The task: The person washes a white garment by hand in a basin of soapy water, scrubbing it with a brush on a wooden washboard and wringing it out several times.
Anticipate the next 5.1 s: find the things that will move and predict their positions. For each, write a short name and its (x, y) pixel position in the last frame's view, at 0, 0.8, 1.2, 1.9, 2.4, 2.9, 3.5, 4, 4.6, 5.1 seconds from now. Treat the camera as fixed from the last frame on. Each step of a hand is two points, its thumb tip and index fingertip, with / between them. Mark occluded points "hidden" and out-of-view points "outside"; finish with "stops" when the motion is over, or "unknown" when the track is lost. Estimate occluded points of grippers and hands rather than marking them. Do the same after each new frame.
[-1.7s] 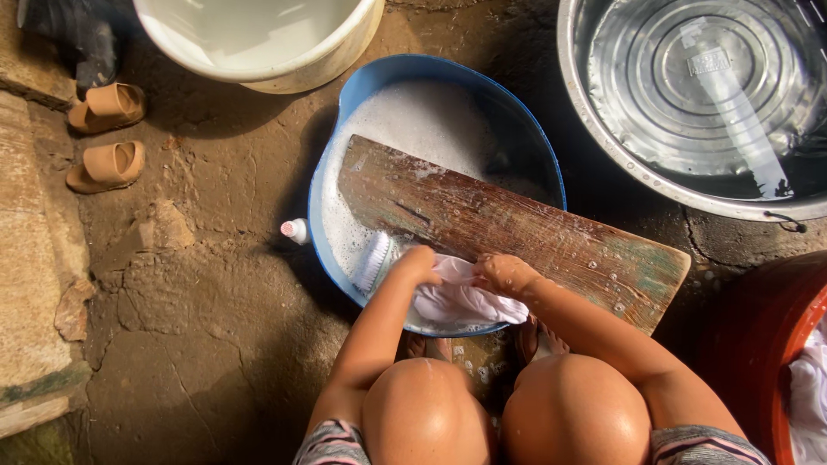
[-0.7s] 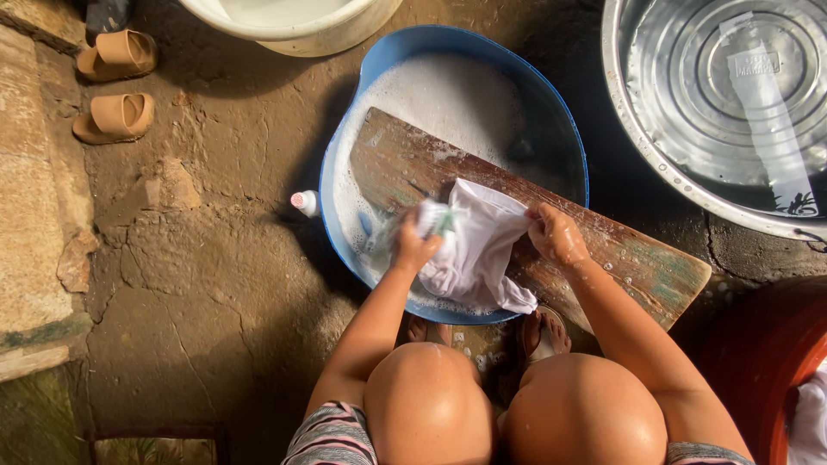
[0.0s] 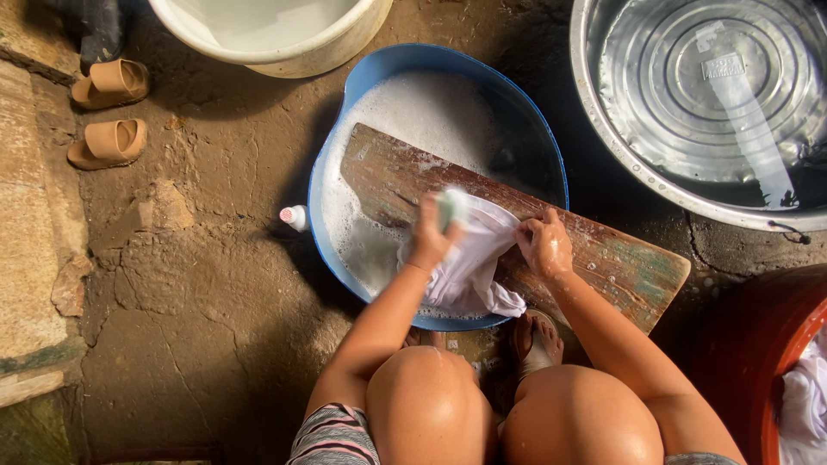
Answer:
white garment: (473, 258) (467, 256) (462, 253) (475, 265) (472, 261) (455, 241) (466, 252) (453, 263) (459, 259) (445, 245)
green and white scrub brush: (452, 209) (450, 192) (396, 186) (474, 197) (465, 197) (502, 235) (450, 191) (428, 190) (429, 200) (506, 248)
left hand: (467, 229)/(449, 197) (456, 210)/(439, 181) (409, 199)/(375, 181) (480, 217)/(463, 174) (464, 216)/(450, 172) (497, 255)/(502, 213) (461, 196)/(439, 179) (425, 191)/(416, 185) (436, 211)/(417, 177) (492, 253)/(491, 214)
right hand: (515, 234)/(521, 229) (523, 245)/(527, 240) (523, 242)/(527, 235) (521, 244)/(527, 242) (522, 242)/(525, 236) (523, 241)/(524, 232) (514, 240)/(515, 233) (498, 256)/(499, 256) (524, 233)/(528, 212) (523, 230)/(526, 211)

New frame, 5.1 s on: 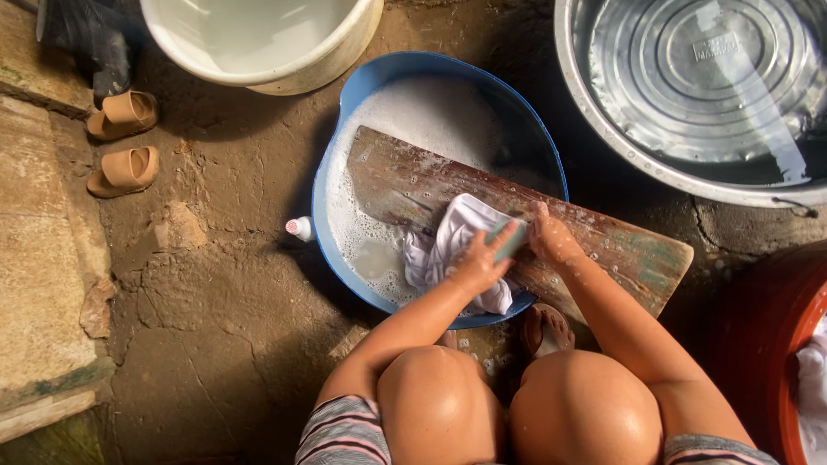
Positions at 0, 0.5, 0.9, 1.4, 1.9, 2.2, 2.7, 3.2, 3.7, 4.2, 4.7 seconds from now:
white garment: (455, 243) (483, 243) (470, 234) (434, 238) (442, 250) (444, 244) (452, 272) (447, 245) (463, 244) (453, 233) (474, 245)
green and white scrub brush: (507, 239) (379, 244) (379, 244) (379, 244) (379, 244) (379, 244) (379, 244) (379, 244) (380, 228) (496, 227) (472, 193)
left hand: (500, 247)/(496, 209) (481, 245)/(474, 221) (473, 220)/(466, 189) (412, 208)/(422, 196) (460, 258)/(451, 223) (425, 249)/(412, 224) (472, 213)/(467, 211) (410, 192)/(397, 178) (409, 231)/(389, 236) (503, 234)/(492, 193) (477, 210)/(464, 173)
right hand: (531, 223)/(532, 204) (519, 189)/(510, 189) (470, 269)/(461, 249) (470, 284)/(463, 246) (466, 242)/(453, 207) (491, 228)/(486, 209) (479, 245)/(476, 236) (500, 233)/(500, 227) (508, 237)/(513, 231) (516, 239)/(521, 234) (517, 244)/(521, 243)

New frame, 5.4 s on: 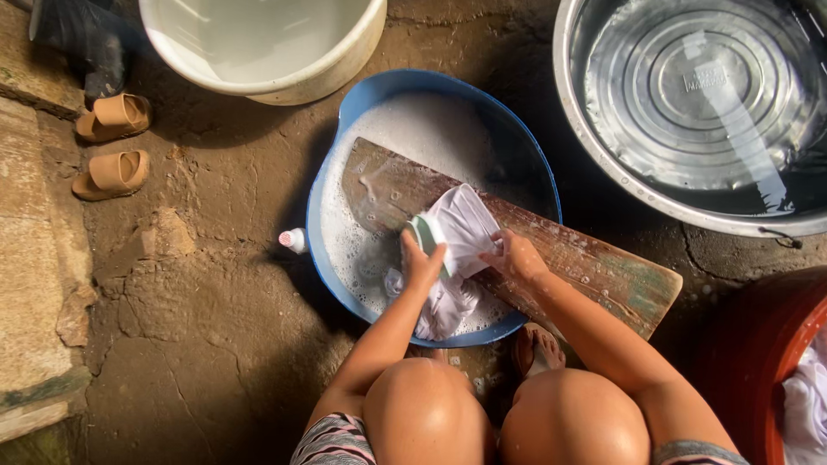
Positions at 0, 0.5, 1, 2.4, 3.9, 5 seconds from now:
white garment: (455, 256) (464, 259) (453, 252) (459, 247) (429, 244) (423, 251)
green and white scrub brush: (430, 243) (448, 204) (427, 252) (422, 196) (383, 238) (505, 247)
left hand: (441, 244)/(401, 228) (465, 220)/(442, 185) (426, 240)/(407, 238) (436, 206)/(416, 195) (402, 241)/(382, 240) (497, 251)/(496, 210)
right hand: (487, 255)/(491, 249) (508, 247)/(507, 251) (496, 244)/(497, 237) (519, 238)/(520, 236) (502, 203)/(497, 203) (510, 250)/(511, 254)

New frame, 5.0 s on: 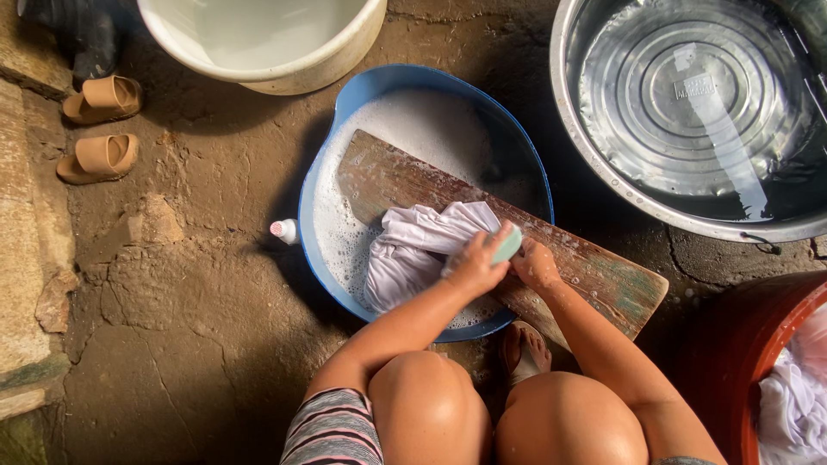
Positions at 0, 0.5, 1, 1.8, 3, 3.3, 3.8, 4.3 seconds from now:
white garment: (420, 248) (431, 253) (458, 244) (461, 243) (434, 250) (430, 248) (426, 252) (456, 249)
green and white scrub brush: (505, 244) (413, 212) (424, 257) (437, 195) (512, 255) (508, 236) (509, 250) (446, 205)
left hand: (494, 250)/(494, 209) (418, 205)/(408, 202) (433, 245)/(413, 224) (450, 210)/(432, 178) (508, 277)/(516, 241) (498, 263)/(507, 229) (503, 269)/(511, 236) (449, 225)/(439, 189)
right hand: (507, 249)/(507, 253) (489, 200)/(489, 208) (512, 250)/(522, 235) (522, 261)/(521, 249) (519, 275)/(521, 272) (519, 277)/(520, 281) (519, 288)/(520, 285) (530, 275)/(522, 274)

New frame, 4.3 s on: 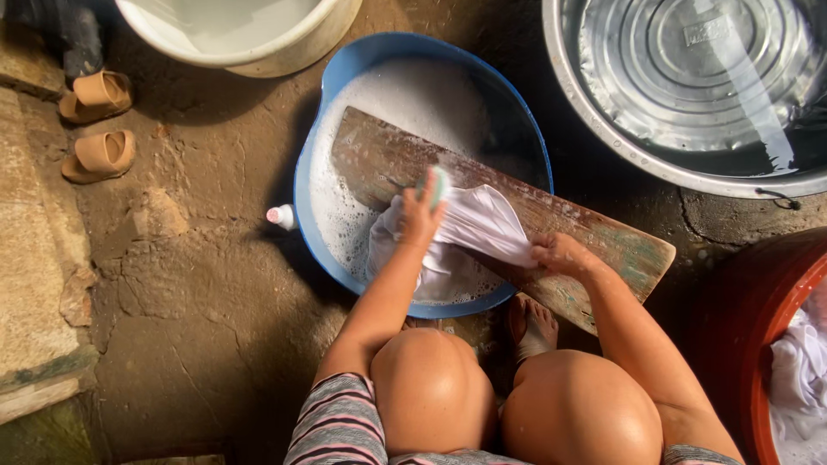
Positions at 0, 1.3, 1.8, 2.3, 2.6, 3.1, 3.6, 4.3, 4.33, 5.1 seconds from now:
white garment: (455, 230) (448, 219) (445, 227) (448, 248) (458, 222) (486, 210) (472, 219) (460, 202) (460, 201) (460, 281)
green and white scrub brush: (438, 187) (349, 217) stops
left hand: (446, 206)/(433, 170) (491, 229)/(472, 218) (457, 197)/(450, 179) (466, 197)/(461, 203) (435, 227)/(414, 206) (474, 226)/(465, 218) (408, 170)/(410, 160) (431, 213)/(426, 215) (423, 209)/(418, 212) (456, 247)/(440, 212)
right hand: (531, 253)/(523, 253) (465, 197)/(456, 205) (460, 177)/(458, 177) (433, 238)/(428, 223) (459, 220)/(460, 199) (463, 210)/(454, 208) (479, 214)/(503, 210) (523, 262)/(498, 249) (518, 254)/(496, 246) (406, 209)/(412, 197)

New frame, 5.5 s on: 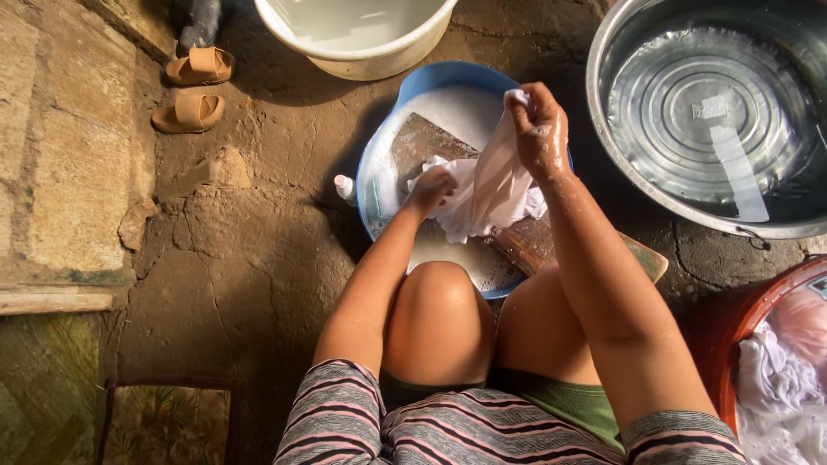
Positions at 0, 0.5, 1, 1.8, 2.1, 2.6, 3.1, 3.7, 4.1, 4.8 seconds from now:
white garment: (490, 185) (473, 182) (490, 174) (450, 139) (516, 171) (491, 194) (503, 172) (480, 182) (493, 185) (495, 199)
left hand: (454, 180)/(454, 186) (471, 90)/(472, 95) (484, 131)/(485, 129) (384, 99)/(395, 69) (521, 151)/(511, 140) (473, 118)/(459, 122) (465, 134)/(477, 138) (512, 130)/(508, 149) (494, 136)/(495, 141) (502, 117)/(502, 123)
right hand: (509, 97)/(509, 100) (460, 170)/(472, 149) (492, 139)/(496, 136) (528, 122)/(504, 123) (513, 109)/(493, 114) (528, 122)/(490, 140) (539, 131)/(526, 135) (508, 141)/(497, 152) (498, 135)/(491, 139) (515, 138)/(502, 142)

